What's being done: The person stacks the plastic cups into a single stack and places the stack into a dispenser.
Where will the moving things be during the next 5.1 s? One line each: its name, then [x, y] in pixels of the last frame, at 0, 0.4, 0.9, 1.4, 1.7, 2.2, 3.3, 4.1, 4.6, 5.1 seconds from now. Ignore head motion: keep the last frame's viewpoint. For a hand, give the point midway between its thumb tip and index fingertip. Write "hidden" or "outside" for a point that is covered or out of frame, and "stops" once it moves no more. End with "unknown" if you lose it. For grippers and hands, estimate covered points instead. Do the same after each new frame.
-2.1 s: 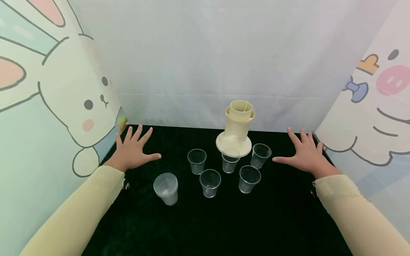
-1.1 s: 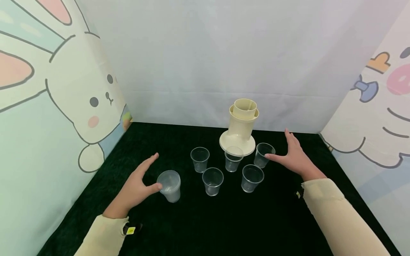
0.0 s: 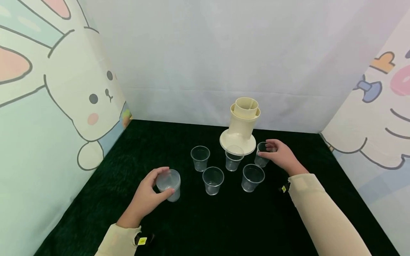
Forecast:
clear plastic cup: [263, 154] [263, 154] [264, 149] [266, 142] [263, 137] [249, 133] [215, 137] [181, 149] [171, 162] [169, 176]
right hand: [264, 146] [264, 147] [267, 141] [271, 129] [268, 124] [253, 120] [217, 125] [177, 139] [164, 155] [161, 169]

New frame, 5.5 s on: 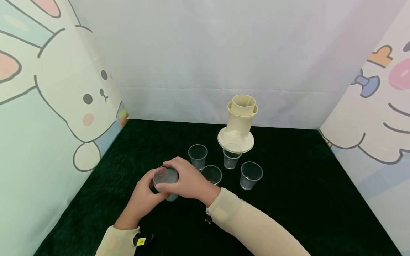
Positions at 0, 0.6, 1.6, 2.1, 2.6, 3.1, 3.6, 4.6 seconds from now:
clear plastic cup: [250, 176] [250, 176] [250, 176] [250, 176] [250, 176] [250, 176] [249, 175] [246, 164]
right hand: [159, 176] [164, 174] [228, 158] [258, 157] [258, 162] [251, 167] [248, 168] [244, 154]

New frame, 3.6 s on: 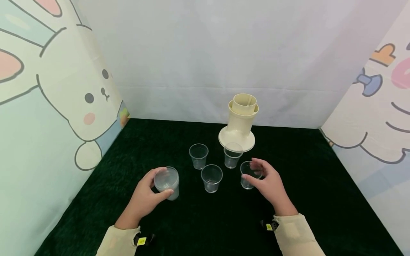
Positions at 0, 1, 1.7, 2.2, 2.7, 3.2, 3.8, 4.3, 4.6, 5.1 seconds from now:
clear plastic cup: [250, 174] [247, 163] [226, 150] [206, 148] [185, 149] [167, 159] [164, 170] [167, 175] [167, 177] [167, 181]
right hand: [249, 167] [245, 153] [223, 140] [200, 139] [177, 139] [161, 150] [157, 160] [159, 166] [159, 170] [161, 175]

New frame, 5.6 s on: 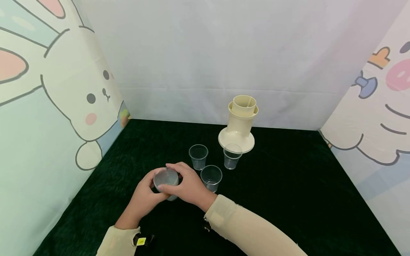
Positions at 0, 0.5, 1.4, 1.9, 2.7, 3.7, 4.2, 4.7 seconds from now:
clear plastic cup: [232, 156] [232, 156] [232, 156] [232, 156] [232, 156] [232, 155] [232, 152] [241, 146]
right hand: [161, 177] [161, 176] [206, 150] [239, 138] [240, 145] [233, 150] [234, 148] [247, 140]

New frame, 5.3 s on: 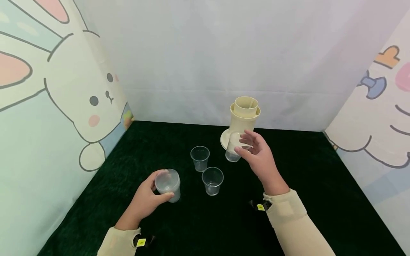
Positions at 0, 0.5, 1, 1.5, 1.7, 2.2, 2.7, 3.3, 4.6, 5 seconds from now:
clear plastic cup: [236, 147] [229, 152] [213, 151] [185, 155] [177, 156] [163, 159] [162, 167] [166, 181] [167, 183] [168, 184]
right hand: [242, 138] [230, 144] [213, 143] [184, 146] [175, 149] [162, 152] [160, 160] [162, 176] [166, 178] [175, 176]

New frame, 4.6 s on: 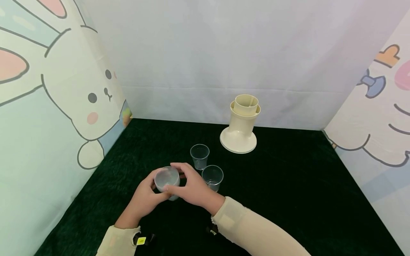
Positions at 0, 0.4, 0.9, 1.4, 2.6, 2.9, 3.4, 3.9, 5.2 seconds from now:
clear plastic cup: [213, 178] [213, 178] [213, 178] [213, 178] [213, 180] [213, 180] [213, 180] [213, 178] [195, 170]
right hand: [166, 176] [176, 173] [202, 161] [215, 161] [209, 175] [209, 175] [211, 175] [211, 173] [192, 159]

